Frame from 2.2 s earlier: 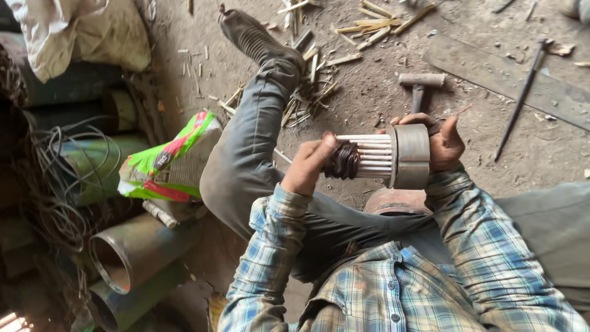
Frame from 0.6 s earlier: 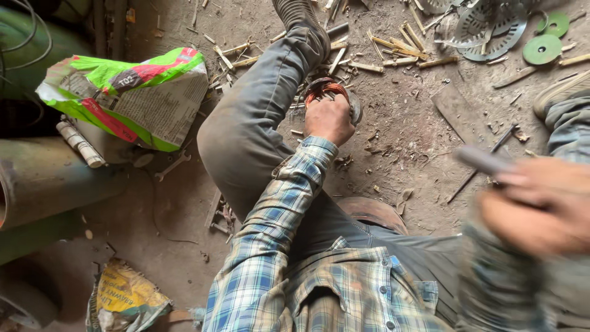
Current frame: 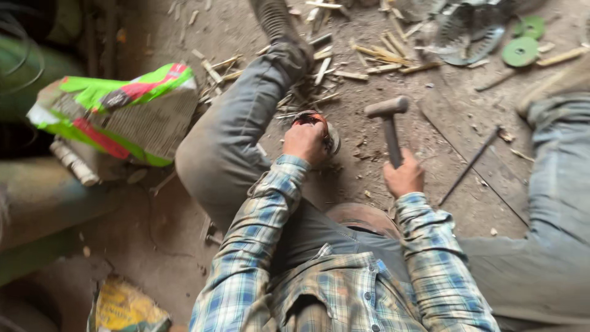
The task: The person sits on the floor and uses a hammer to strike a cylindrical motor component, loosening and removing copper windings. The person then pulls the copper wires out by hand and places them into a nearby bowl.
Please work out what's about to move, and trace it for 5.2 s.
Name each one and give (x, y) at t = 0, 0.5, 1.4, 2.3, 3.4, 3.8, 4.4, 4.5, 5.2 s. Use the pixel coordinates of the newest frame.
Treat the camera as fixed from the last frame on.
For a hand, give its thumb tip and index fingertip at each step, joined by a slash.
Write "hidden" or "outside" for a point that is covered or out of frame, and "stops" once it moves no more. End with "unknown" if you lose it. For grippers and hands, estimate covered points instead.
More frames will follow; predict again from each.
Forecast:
cylindrical metal motor stator: (325, 139) (352, 129) hidden (325, 145) hidden hidden hidden hidden hidden
bundle of copper windings: (311, 121) (345, 118) (372, 102) (385, 102) (520, 216) outside (561, 43) (559, 44) (580, 55)
metal hammer: (391, 134) (397, 134) (391, 155) (410, 170) stops
left hand: (320, 141)/(319, 131) (349, 145)/(344, 134) (351, 90)/(352, 93) (355, 98)/(362, 80) (486, 257)/(494, 230) (557, 139)/(543, 113) (522, 40)/outside (519, 43)/outside (547, 2)/(559, 42)
right hand: (389, 162)/(396, 155) (391, 162)/(399, 158) (386, 174)/(397, 170) (445, 132)/(456, 115) (530, 220)/(525, 202) outside (578, 77)/(567, 65) outside/(570, 68) outside

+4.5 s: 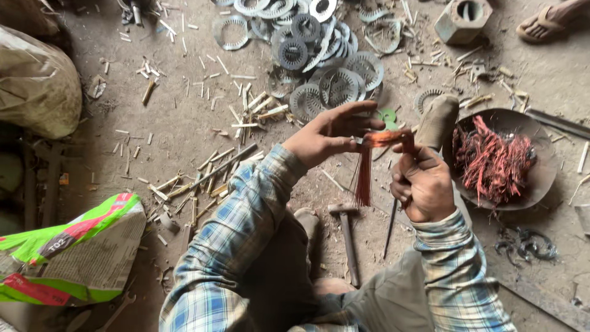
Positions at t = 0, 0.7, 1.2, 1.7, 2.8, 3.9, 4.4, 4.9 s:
bundle of copper windings: (383, 140) (399, 142) (433, 130) (380, 155) (374, 153) (367, 180) (374, 177) (381, 175)
left hand: (357, 147)/(375, 104) (365, 121)/(390, 133) (367, 169)/(363, 185) (363, 182)/(384, 112) (381, 178)/(368, 164) (390, 157)/(376, 156) (400, 156)/(380, 160) (400, 192)/(393, 177)
right hand: (408, 153)/(398, 150) (432, 160)/(417, 157) (463, 157)/(448, 150) (402, 167)/(398, 163) (385, 161)/(381, 162) (381, 156)/(381, 155) (378, 151)/(371, 153) (369, 160)/(365, 162)

